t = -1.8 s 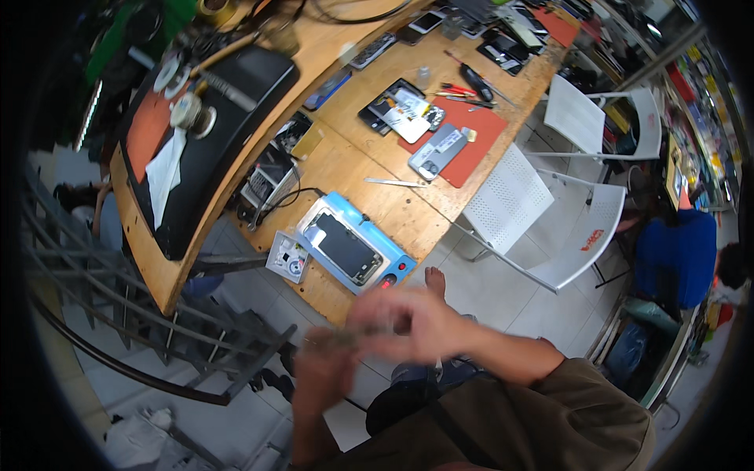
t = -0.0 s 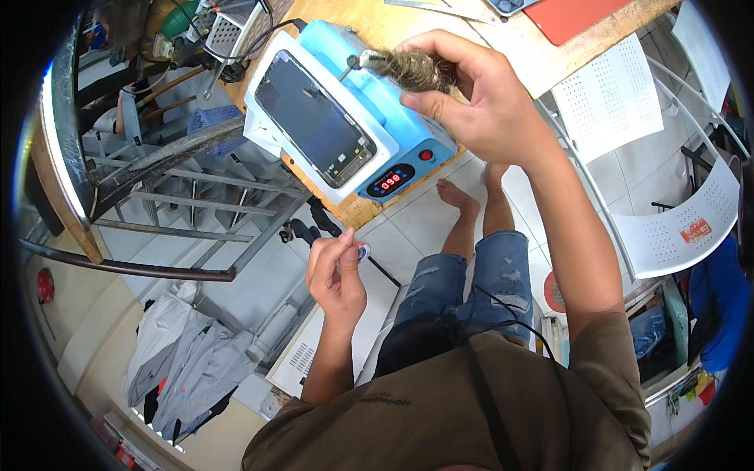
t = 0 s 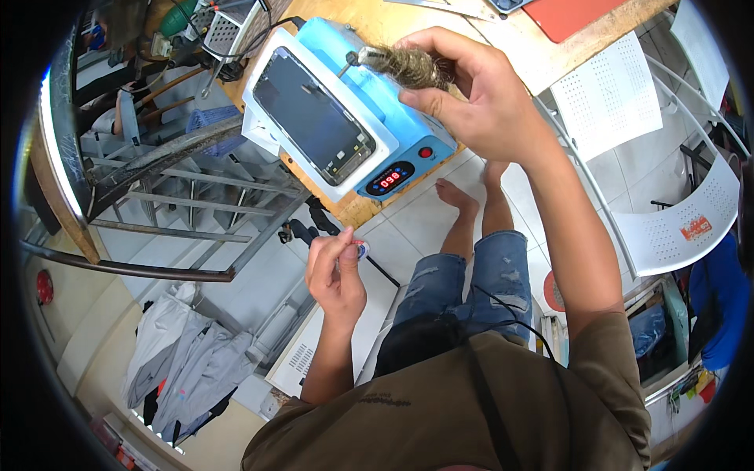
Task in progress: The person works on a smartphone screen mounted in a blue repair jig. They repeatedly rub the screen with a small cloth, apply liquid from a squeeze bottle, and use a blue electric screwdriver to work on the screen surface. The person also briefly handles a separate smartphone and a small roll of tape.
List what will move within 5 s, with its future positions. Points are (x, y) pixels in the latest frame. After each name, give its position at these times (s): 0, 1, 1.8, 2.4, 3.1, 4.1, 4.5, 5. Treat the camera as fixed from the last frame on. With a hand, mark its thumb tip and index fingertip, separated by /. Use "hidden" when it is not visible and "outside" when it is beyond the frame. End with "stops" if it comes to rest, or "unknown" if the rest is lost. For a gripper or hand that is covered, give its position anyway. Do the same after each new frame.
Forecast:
wire-wrapped metal handle tool: (409, 66) (391, 57) (388, 31) (386, 13) (392, 14) (441, 5) (457, 3) (425, 41)
small blue and white spool: (360, 250) (363, 239) (358, 248) (332, 262) (320, 255) (310, 198) (285, 206) (295, 219)
left hand: (351, 244)/(349, 229) (356, 232)/(352, 216) (347, 238)/(350, 219) (322, 248)/(330, 237) (311, 242)/(318, 232) (295, 191)/(302, 183) (269, 199)/(277, 192) (284, 210)/(291, 203)
right hand: (406, 100)/(398, 58) (387, 85)/(381, 49) outside (382, 29)/outside (395, 32)/outside outside (439, 15)/(445, 4) (453, 25)/(452, 4)

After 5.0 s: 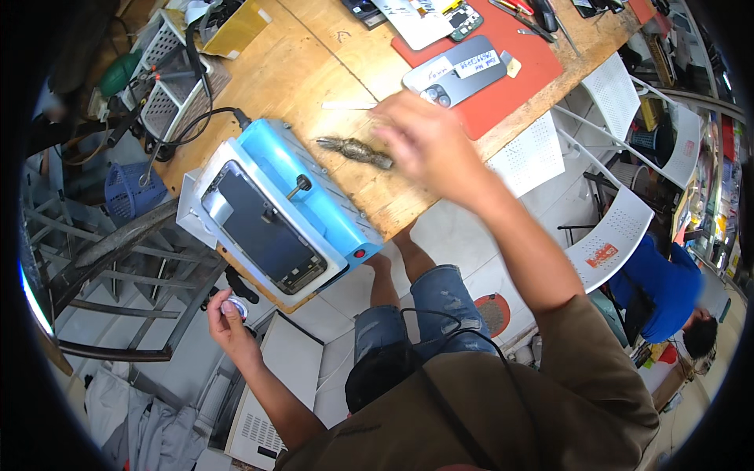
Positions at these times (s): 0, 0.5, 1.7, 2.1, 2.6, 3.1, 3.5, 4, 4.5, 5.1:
small blue and white spool: (236, 309) (242, 302) hidden (255, 297) (257, 295) (244, 300) (231, 305) hidden hidden (254, 328)
gray smartphone with white labels: (455, 73) (462, 83) (507, 88) (472, 76) (482, 84) stops
clear squeeze bottle with needle tip: hidden hidden hidden hidden hidden (429, 252) (406, 252) (391, 251) (394, 240) (316, 29)
left hand: (225, 301)/(228, 292) (231, 295)/(234, 284) (244, 290)/(244, 279) (245, 289)/(247, 281) (248, 290)/(257, 289) (243, 287)/(246, 290) (235, 274)/(233, 277) (222, 290)/(224, 287) (222, 299)/(231, 298) (237, 309)/(252, 312)
right hand: (387, 132)/(389, 111) (485, 106)/(461, 64) (539, 80)/(488, 69) (464, 99)/(485, 71) outside (423, 272)/(420, 228) (401, 269)/(397, 230) (392, 268)/(385, 225) (394, 257)/(386, 216) (314, 40)/(318, 9)

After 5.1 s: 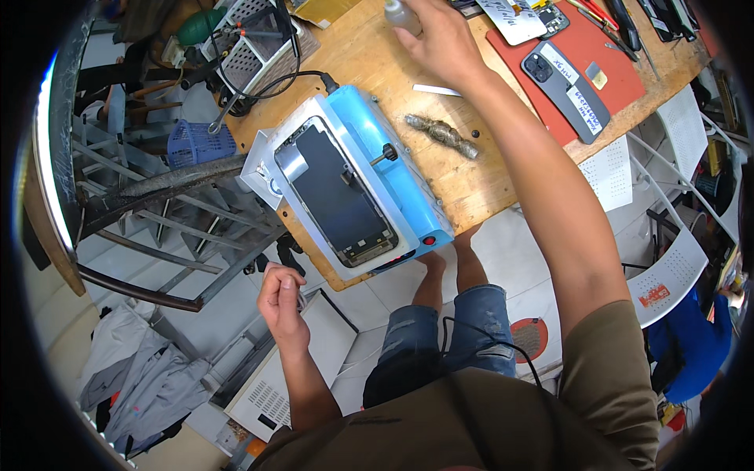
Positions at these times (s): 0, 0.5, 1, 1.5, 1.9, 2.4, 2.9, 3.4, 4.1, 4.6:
wire-wrapped metal handle tool: (443, 133) (446, 125) (562, 159) (443, 108) (523, 2) outside (398, 28) (411, 89) (537, 121) (568, 86)
small blue and white spool: (299, 299) (291, 302) (302, 300) (300, 267) (299, 237) (261, 220) hidden hidden (301, 303) (321, 291)
left hand: (286, 277)/(301, 284) (299, 288)/(309, 294) (311, 285)/(316, 294) (276, 288)/(284, 297) (303, 223)/(311, 224) (262, 201)/(269, 200) (223, 203)/(231, 203) (262, 272)/(274, 275) (311, 291)/(314, 295) (329, 278)/(333, 282)
right hand: (401, 27)/outside (447, 135)/(453, 115) (549, 157)/(550, 143) (440, 118)/(444, 95) (504, 12)/(508, 6) (472, 9)/(479, 2) (400, 46)/(408, 26) (412, 97)/(420, 78) (522, 123)/(527, 107) (548, 88)/(553, 75)

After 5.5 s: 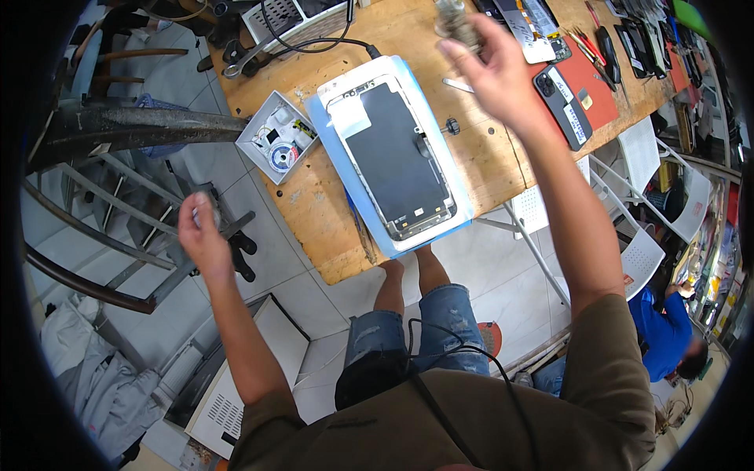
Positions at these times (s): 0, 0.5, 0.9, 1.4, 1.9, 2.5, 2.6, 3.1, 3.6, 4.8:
wire-wrapped metal handle tool: (458, 26) (538, 26) (509, 71) (491, 83) (594, 137) outside outside outside outside (502, 162)
small blue and white spool: (203, 215) (251, 177) (215, 209) (261, 241) (318, 275) (251, 219) (241, 223) (241, 206) (205, 210) (278, 329)
left hand: (203, 194)/(208, 194) (257, 153)/(263, 159) (225, 186)/(231, 190) (263, 283)/(272, 289) (327, 253)/(328, 256) (254, 199)/(259, 200) (245, 203)/(251, 204) (241, 184)/(247, 185) (210, 186)/(216, 190) (276, 318)/(280, 323)
right hand: (445, 44)/(451, 27) (514, 31)/(518, 26) (494, 78)/(497, 68) (476, 103)/(478, 82) (579, 138)/(579, 130) (461, 12)/(464, 1) (454, 11)/outside outside (417, 10)/outside (485, 185)/(488, 148)

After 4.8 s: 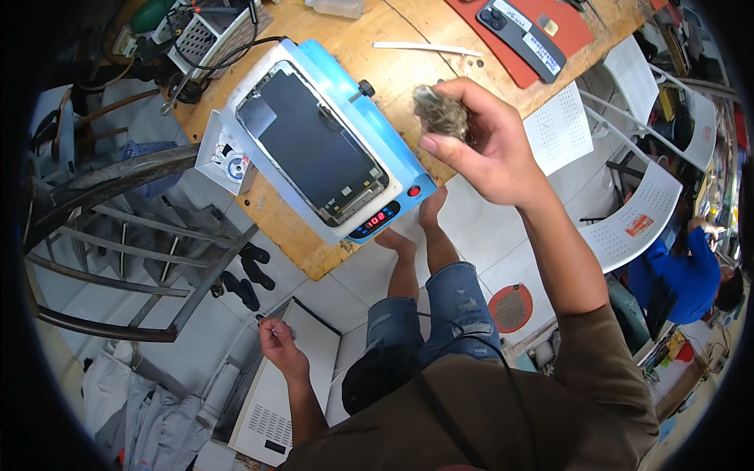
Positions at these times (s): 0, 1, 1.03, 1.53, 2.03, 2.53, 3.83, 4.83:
wire-wrapped metal handle tool: (441, 113) (443, 114) (442, 114) (434, 104) (427, 74) (451, 4) (348, 17) (159, 196)
small blue and white spool: (283, 333) (282, 327) (282, 327) (287, 320) (305, 359) (337, 361) (179, 249) (200, 189)
left hand: (278, 322)/(284, 327) (281, 315)/(285, 320) (280, 315)/(285, 320) (285, 308)/(289, 314) (295, 337)/(301, 344) (327, 333)/(334, 342) (176, 229)/(179, 228) (179, 176)/(212, 169)
right hand: (426, 144)/(422, 103) (424, 145)/(424, 106) (424, 146)/(424, 106) (416, 138)/(416, 97) (408, 105)/(411, 67) (422, 28)/outside (332, 40)/(333, 16) (192, 193)/(156, 148)

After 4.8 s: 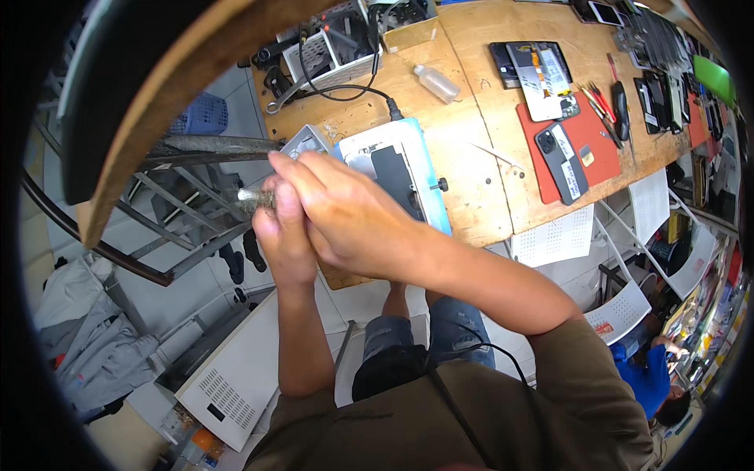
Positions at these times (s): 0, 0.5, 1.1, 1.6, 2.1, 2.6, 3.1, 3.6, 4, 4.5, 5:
wire-wrapped metal handle tool: (263, 199) (286, 146) (311, 144) stops
small blue and white spool: (258, 179) (280, 158) hidden hidden hidden hidden hidden hidden hidden hidden hidden
clear squeeze bottle with needle tip: (438, 84) (430, 79) (506, 262) (504, 245) (495, 238) (483, 221) (478, 213) (474, 216) (498, 124) (468, 81) (468, 81)
left hand: (279, 186)/(299, 185) (299, 151)/(275, 153) (420, 244)/(342, 209) (414, 249)/(333, 217) (414, 253)/(333, 219) (412, 255)/(336, 220) (410, 255)/(337, 220) (414, 257)/(333, 220) (416, 257)/(335, 222) (419, 259)/(339, 222) (423, 259)/(345, 223)
right hand: (296, 211)/(277, 163) (431, 89)/(438, 76) (486, 266)/(498, 235) (479, 258)/(489, 223) (474, 253)/(482, 216) (465, 235)/(470, 197) (464, 226)/(467, 190) (467, 229)/(465, 197) (486, 133)/(495, 104) (468, 129)/(481, 113) (421, 241)/(436, 246)

